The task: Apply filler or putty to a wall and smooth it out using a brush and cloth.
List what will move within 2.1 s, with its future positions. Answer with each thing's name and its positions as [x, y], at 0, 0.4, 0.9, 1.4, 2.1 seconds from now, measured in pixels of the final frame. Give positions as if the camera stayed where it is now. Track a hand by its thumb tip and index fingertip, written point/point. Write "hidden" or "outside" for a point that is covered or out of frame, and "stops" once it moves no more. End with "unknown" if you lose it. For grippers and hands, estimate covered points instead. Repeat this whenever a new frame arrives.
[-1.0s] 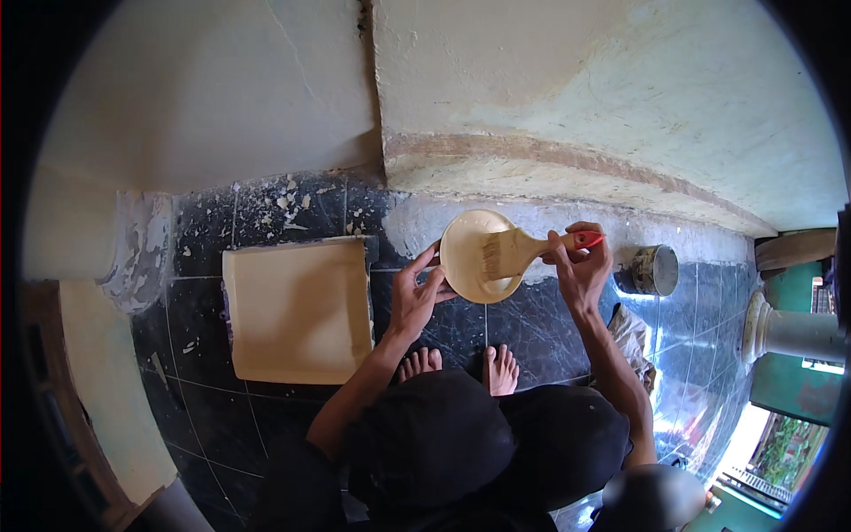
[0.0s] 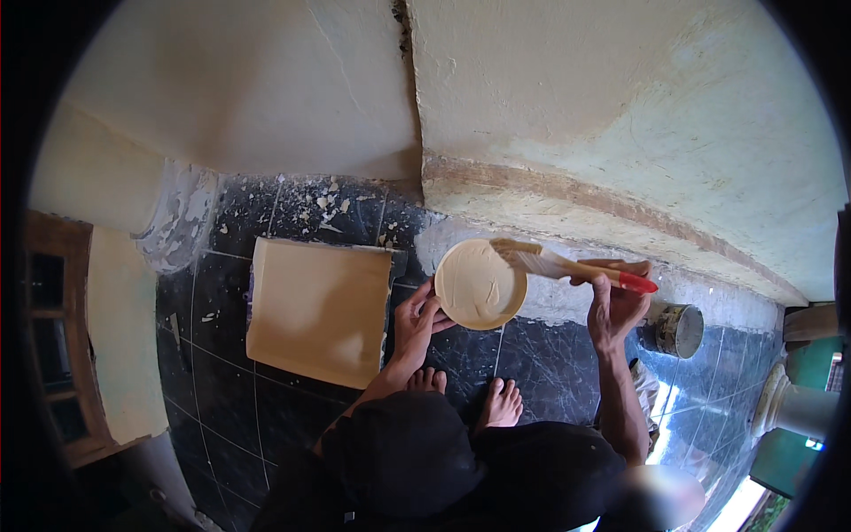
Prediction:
paintbrush with red-tipped handle: [566, 267] [598, 207] [643, 205] [667, 191] [773, 136]
right hand: [582, 274]/[607, 265] [602, 225]/[615, 215] [647, 224]/[650, 215] [666, 214]/[668, 207] [764, 177]/[770, 166]

